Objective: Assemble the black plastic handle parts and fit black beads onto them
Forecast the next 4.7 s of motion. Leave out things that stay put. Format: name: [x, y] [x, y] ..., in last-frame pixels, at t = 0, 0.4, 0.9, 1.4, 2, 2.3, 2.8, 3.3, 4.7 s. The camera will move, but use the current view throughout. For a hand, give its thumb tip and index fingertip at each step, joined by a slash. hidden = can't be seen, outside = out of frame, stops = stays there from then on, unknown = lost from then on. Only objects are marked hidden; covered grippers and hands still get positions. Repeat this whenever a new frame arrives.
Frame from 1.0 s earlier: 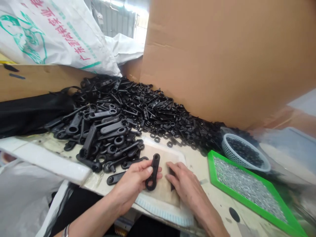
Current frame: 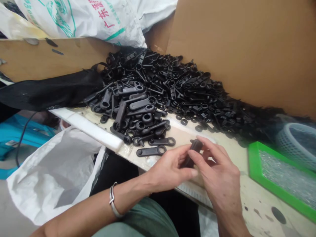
black plastic handle with ring end: [192, 154] [195, 158] [195, 162] [196, 162] [204, 166] [203, 166] [210, 174] [210, 170] [211, 160]
left hand: [205, 174]/[209, 156] [199, 170]/[215, 163] [197, 170]/[209, 175] [200, 171]/[209, 171] [204, 175]/[216, 163] [203, 171]/[210, 168] [202, 178]/[212, 173] [207, 174]/[222, 170] [209, 171]/[223, 162]
right hand: [191, 149]/[196, 137] [199, 151]/[190, 140] [192, 159]/[190, 154] [193, 162]/[191, 153] [203, 162]/[203, 156] [206, 163]/[206, 159] [203, 170]/[207, 163] [203, 168]/[209, 162] [203, 160]/[206, 150]

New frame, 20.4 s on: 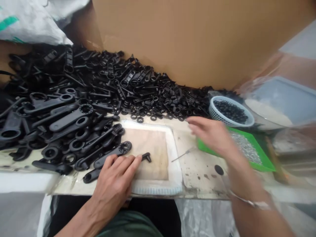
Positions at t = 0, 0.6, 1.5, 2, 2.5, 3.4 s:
black plastic handle with peg: [138, 159] [148, 158] [147, 157] [150, 155] [146, 157] [144, 158]
thin metal tool: [183, 155] [183, 155] [178, 155] [281, 179] hidden hidden
green tray of metal pins: [241, 148] [241, 148] [241, 148] [241, 148] [241, 148] [214, 141]
left hand: [127, 169]/[141, 158] [145, 166]/[151, 154] [143, 165]/[149, 155] [146, 168]/[150, 155] [137, 167]/[150, 158] [132, 168]/[147, 157]
right hand: [189, 127]/[183, 124] [210, 137]/[201, 135] [199, 157]/[189, 159] [287, 181]/[273, 176] [237, 163]/[232, 155] [213, 163]/[203, 162]

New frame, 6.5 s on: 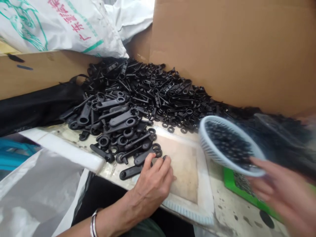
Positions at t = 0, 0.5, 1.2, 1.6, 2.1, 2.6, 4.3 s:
black plastic handle with peg: [158, 162] [159, 161] hidden hidden hidden hidden [169, 179]
light blue basket of black beads: [231, 145] [196, 134] [193, 134] [192, 139] [192, 132] [190, 124] [188, 127]
left hand: [173, 174]/[171, 167] [174, 176]/[175, 170] [191, 157]/[193, 153] [192, 162]/[193, 163] [195, 151]/[195, 151] [188, 141]/[190, 143] [164, 191]/[167, 190]
right hand: [245, 160]/[262, 173] [202, 142]/[202, 144] [219, 147]/[216, 160] [204, 124]/[209, 107] [192, 118]/[190, 103] [190, 112]/[189, 101] unknown

